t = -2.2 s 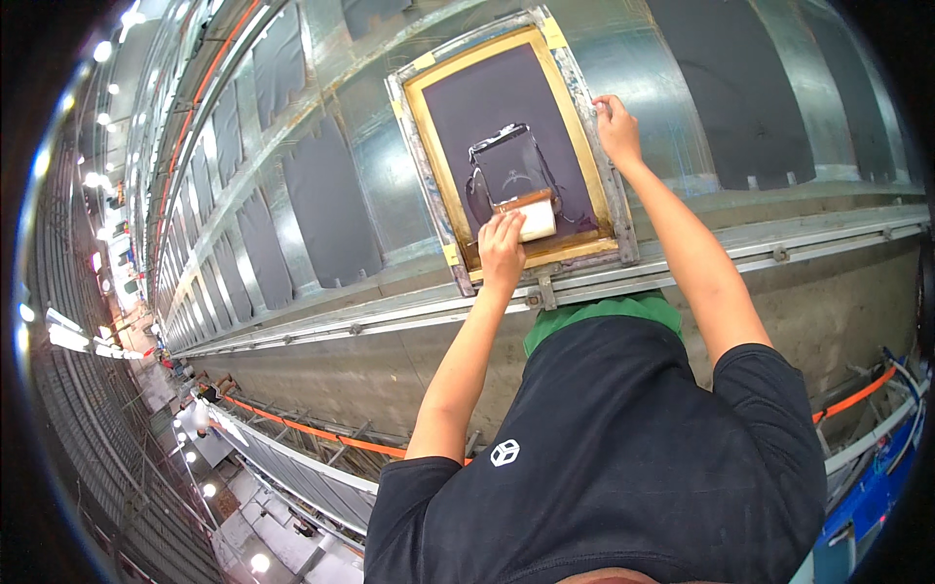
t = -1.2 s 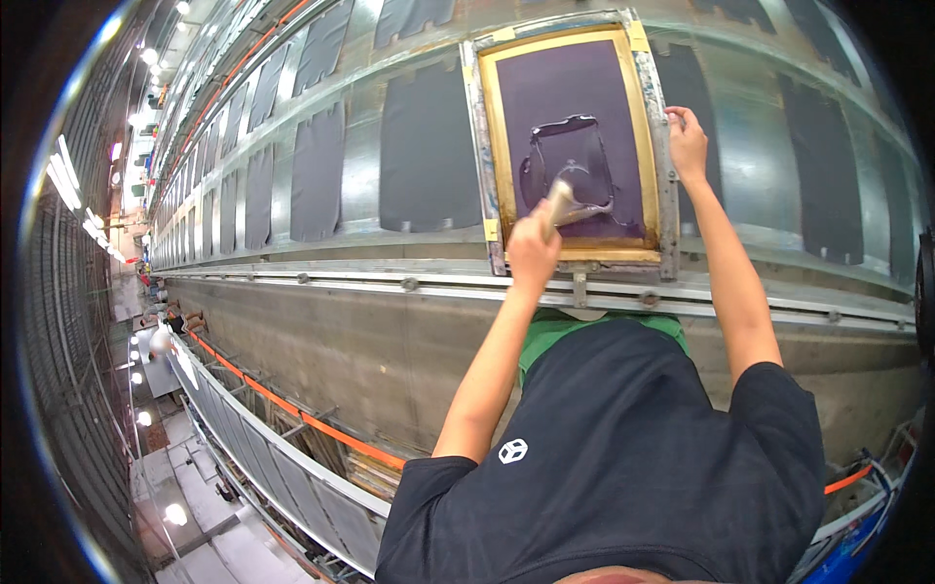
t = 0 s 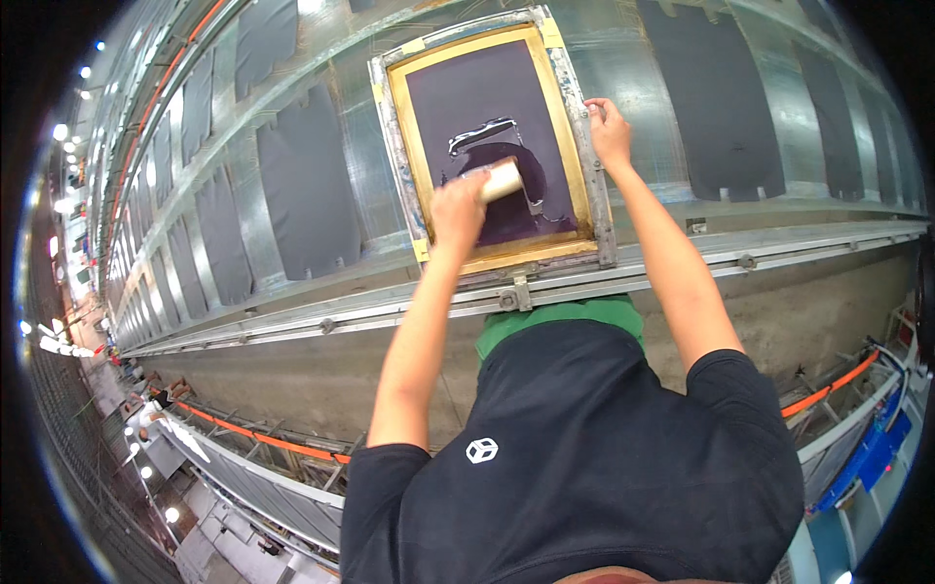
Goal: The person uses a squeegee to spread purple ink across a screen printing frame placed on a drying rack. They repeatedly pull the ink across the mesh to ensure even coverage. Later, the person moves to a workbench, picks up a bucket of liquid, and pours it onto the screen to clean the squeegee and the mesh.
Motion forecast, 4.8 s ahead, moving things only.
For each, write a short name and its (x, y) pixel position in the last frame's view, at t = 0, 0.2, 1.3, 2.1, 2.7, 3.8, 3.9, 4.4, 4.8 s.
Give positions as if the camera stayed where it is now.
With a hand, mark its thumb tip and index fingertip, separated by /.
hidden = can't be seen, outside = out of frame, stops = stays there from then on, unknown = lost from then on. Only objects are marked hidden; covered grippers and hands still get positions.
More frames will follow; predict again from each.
screen printing frame with purple mesh and yellow border: (491, 146) (487, 146) (489, 138) (331, 200) (331, 196) (294, 207) (264, 229) (268, 223) (252, 240)
small squeegee with pale wooden handle: (492, 182) (485, 148) (513, 227) (352, 293) (339, 246) (308, 273) (276, 287) (265, 307) (231, 247)
left hand: (476, 194)/(486, 177) (470, 166)/(481, 147) (501, 245)/(511, 220) (347, 304)/(348, 286) (332, 260)/(335, 244) (308, 291)/(301, 274) (277, 298)/(273, 285) (264, 314)/(262, 304) (230, 255)/(227, 245)
right hand: (592, 105)/(589, 102) (589, 105)/(587, 103) (589, 76)/(586, 75) (396, 154)/(398, 151) (396, 151)/(398, 148) (331, 159)/(334, 153) (296, 186)/(299, 179) (302, 194)/(302, 185) (277, 206)/(282, 202)

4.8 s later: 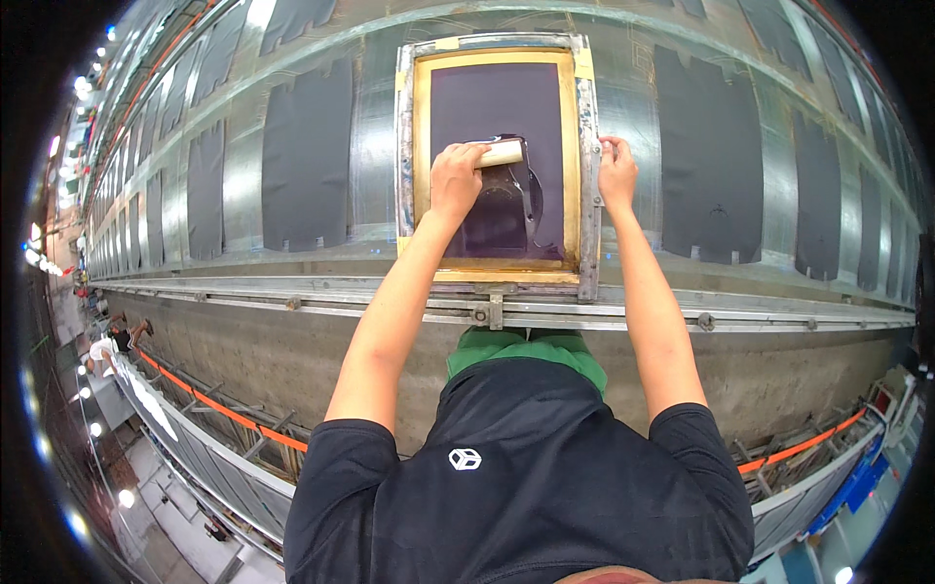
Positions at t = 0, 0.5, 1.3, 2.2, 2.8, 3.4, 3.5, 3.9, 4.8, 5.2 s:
screen printing frame with purple mesh and yellow border: (497, 162) (499, 162) (434, 150) (332, 172) (330, 172) (333, 170) (312, 170) (231, 192) stops
small squeegee with pale wooden handle: (492, 153) (496, 170) (441, 242) (316, 179) (316, 177) (317, 250) (299, 250) (236, 251) (225, 218) (218, 199)
left hand: (473, 163)/(489, 146) (477, 181)/(488, 167) (429, 261)/(436, 239) (304, 189)/(310, 176) (304, 187)/(311, 174) (310, 261)/(314, 248) (294, 266)/(293, 248) (233, 267)/(231, 249) (218, 227)/(221, 216) (214, 209)/(215, 198)
right hand: (608, 145)/(604, 142) (607, 144)/(603, 143) (546, 113)/(543, 110) (407, 143)/(411, 141) (405, 143)/(408, 141) (404, 122)/(407, 117) (369, 125)/(375, 120) (268, 167)/(273, 164) (262, 175)/(267, 172) (260, 173)/(265, 170)

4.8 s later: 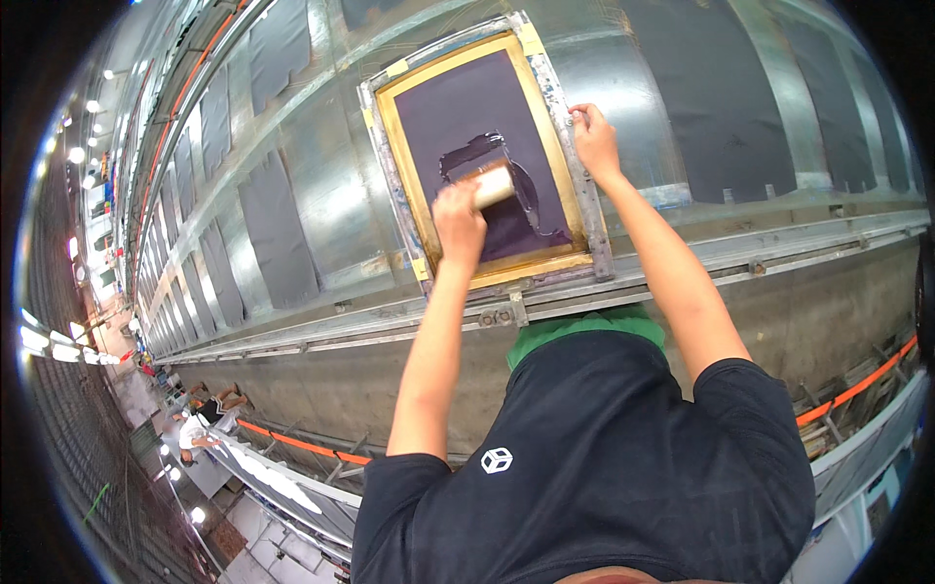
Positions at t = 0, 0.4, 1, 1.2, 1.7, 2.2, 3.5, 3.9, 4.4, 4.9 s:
screen printing frame with purple mesh and yellow border: (484, 155) (478, 159) (475, 148) (409, 171) (292, 236) (301, 234) (316, 228) (274, 247) (237, 276) (245, 271)
small squeegee with pale wooden handle: (485, 188) (464, 158) (501, 241) (442, 256) (318, 292) (317, 298) (314, 283) (287, 301) (252, 317) (243, 288)
left hand: (466, 207)/(477, 186) (454, 177)/(459, 158) (490, 263)/(496, 240) (437, 278)/(436, 256) (319, 306)/(312, 292) (313, 313)/(314, 299) (310, 292)/(311, 282) (288, 312)/(282, 301) (252, 324)/(247, 315) (239, 292)/(241, 285)
right hand: (577, 113)/(573, 111) (571, 111)/(568, 109) (571, 81)/(569, 79) (487, 86)/(488, 81) (331, 193)/(334, 188) (339, 196)/(344, 191) (354, 184)/(357, 179) (286, 207)/(289, 200) (251, 252)/(253, 248) (258, 250)/(262, 245)

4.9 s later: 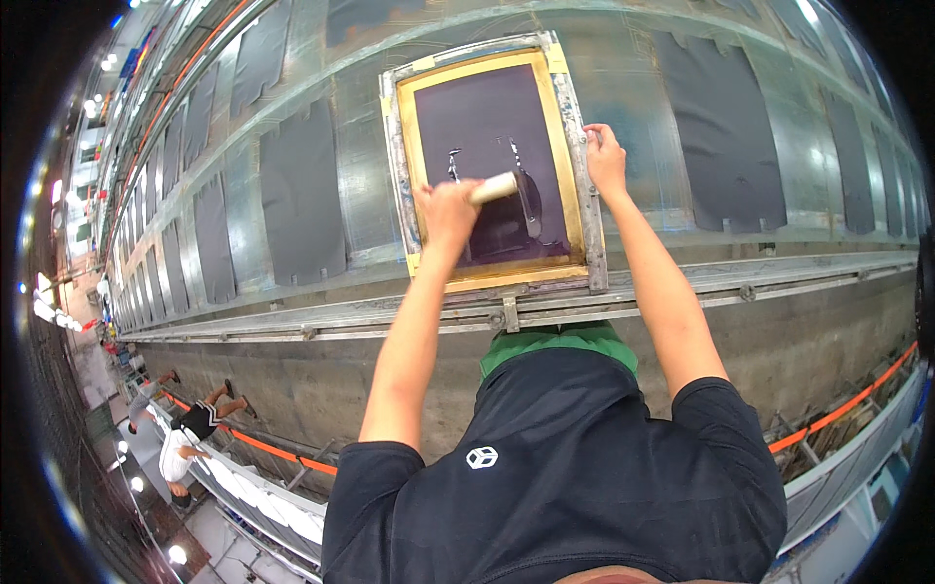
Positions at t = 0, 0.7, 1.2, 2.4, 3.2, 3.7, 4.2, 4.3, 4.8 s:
screen printing frame with purple mesh and yellow border: (491, 165) (489, 167) (493, 163) (327, 209) (326, 211) (324, 204) (237, 244) (229, 248) (238, 247)
small squeegee with pale wooden handle: (488, 190) (477, 154) (510, 241) (320, 225) (315, 201) (327, 278) (251, 296) (243, 300) (238, 275)
left hand: (469, 198)/(482, 184) (467, 165)/(472, 151) (494, 254)/(505, 236) (308, 237)/(313, 222) (308, 209)/(313, 198) (320, 291)/(321, 275) (248, 307)/(246, 294) (240, 309)/(238, 297) (233, 281)/(234, 272)
right hand: (591, 133)/(588, 130) (586, 133)/(584, 131) (592, 115)/(589, 111) (391, 170)/(393, 166) (388, 170)/(392, 167) (374, 149)/(378, 143) (264, 211)/(268, 207) (255, 220)/(258, 215) (263, 219)/(267, 215)

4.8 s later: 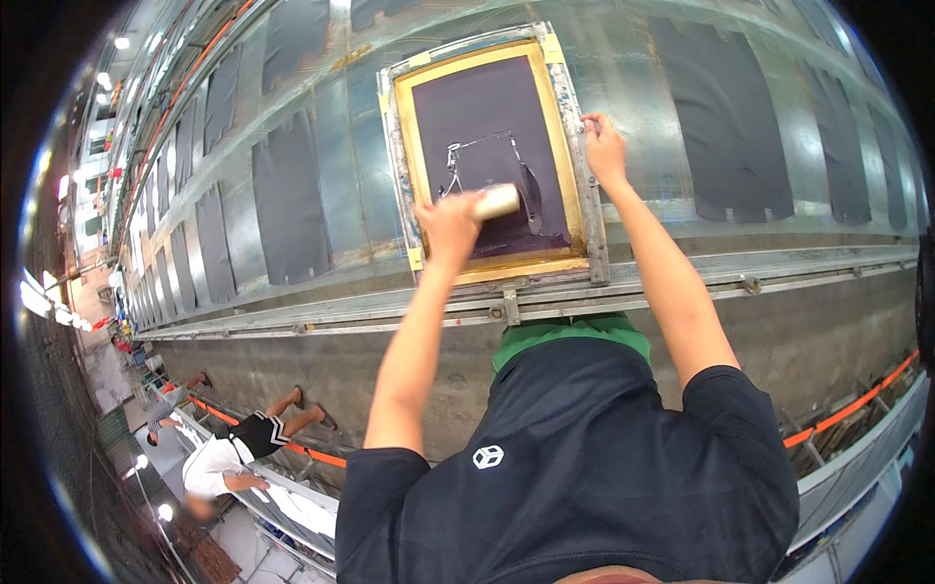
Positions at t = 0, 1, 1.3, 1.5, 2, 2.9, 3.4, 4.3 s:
screen printing frame with purple mesh and yellow border: (491, 158) (490, 157) (489, 153) (443, 157) (320, 201) (307, 215) (317, 213) (321, 212)
small squeegee with pale wooden handle: (489, 203) (490, 185) (506, 246) (431, 247) (330, 227) (315, 297) (300, 217) (317, 255)
left hand: (472, 212)/(482, 196) (470, 195)/(482, 181) (489, 254)/(497, 238) (432, 263)/(422, 248) (338, 244)/(323, 225) (312, 313)/(311, 295) (293, 227)/(296, 214) (310, 263)/(314, 252)
right hand: (587, 120)/(585, 118) (585, 119)/(582, 117) (584, 97)/(581, 93) (538, 94)/(538, 91) (385, 157)/(387, 152) (357, 174)/(361, 169) (366, 174)/(370, 169) (372, 170)/(375, 165)

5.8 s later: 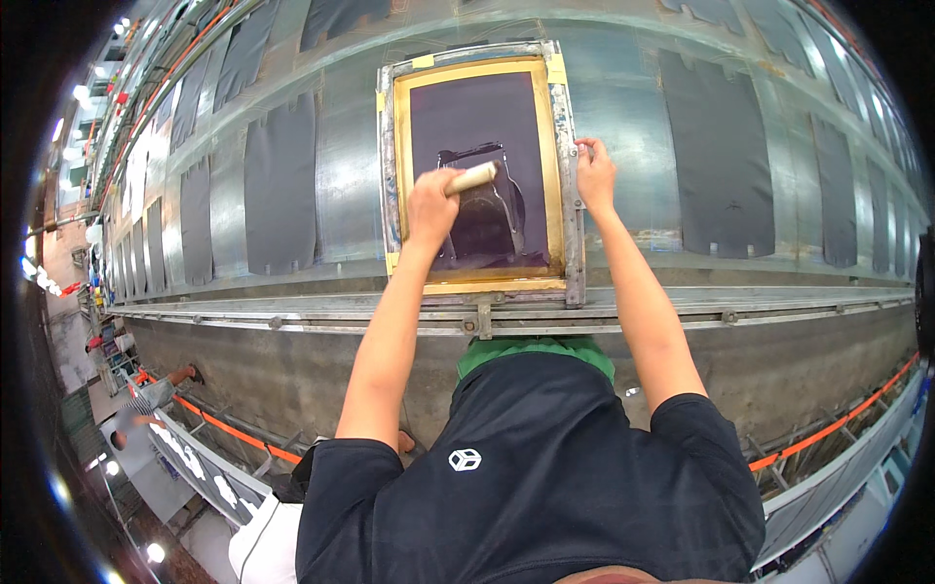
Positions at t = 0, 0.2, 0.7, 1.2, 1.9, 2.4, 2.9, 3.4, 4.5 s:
screen printing frame with purple mesh and yellow border: (479, 172) (481, 174) (480, 174) (492, 167) (314, 194) (299, 202) (302, 201) (302, 204) (211, 228)
small squeegee with pale wooden handle: (467, 180) (481, 208) (470, 158) (490, 253) (303, 273) (299, 268) (296, 247) (292, 202) (217, 286)
left hand: (453, 195)/(462, 180) (464, 224)/(477, 206) (456, 170)/(468, 156) (472, 265)/(486, 247) (303, 293)/(300, 274) (291, 282)/(294, 268) (286, 259)/(290, 244) (281, 213)/(287, 200) (216, 300)/(213, 286)
right hand: (582, 145)/(580, 142) (586, 145)/(583, 144) (583, 144)/(581, 142) (601, 125)/(597, 121) (383, 156)/(386, 151) (360, 166)/(364, 162) (362, 169)/(365, 165) (361, 167)/(364, 163) (239, 202)/(243, 199)

